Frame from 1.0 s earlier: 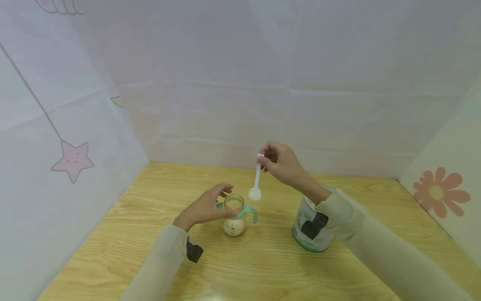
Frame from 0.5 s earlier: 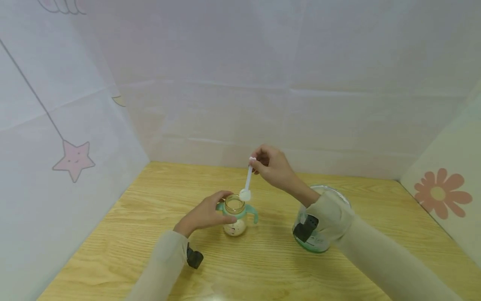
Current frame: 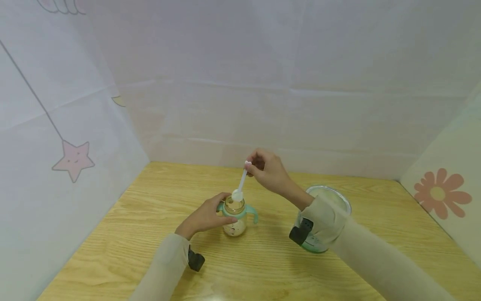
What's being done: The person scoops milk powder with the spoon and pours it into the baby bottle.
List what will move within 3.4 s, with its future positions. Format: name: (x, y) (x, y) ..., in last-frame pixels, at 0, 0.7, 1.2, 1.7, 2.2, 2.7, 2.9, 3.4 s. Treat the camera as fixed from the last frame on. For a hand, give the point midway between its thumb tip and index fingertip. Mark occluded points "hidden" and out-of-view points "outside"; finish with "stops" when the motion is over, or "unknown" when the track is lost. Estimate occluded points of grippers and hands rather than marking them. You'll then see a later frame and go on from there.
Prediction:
white plastic measuring scoop: (241, 184) (241, 190) (243, 195) (244, 199) (243, 203) (244, 205) (244, 207) (248, 201)
right hand: (250, 166) (251, 179) (254, 190) (258, 201) (259, 211) (262, 215) (262, 216) (266, 209)

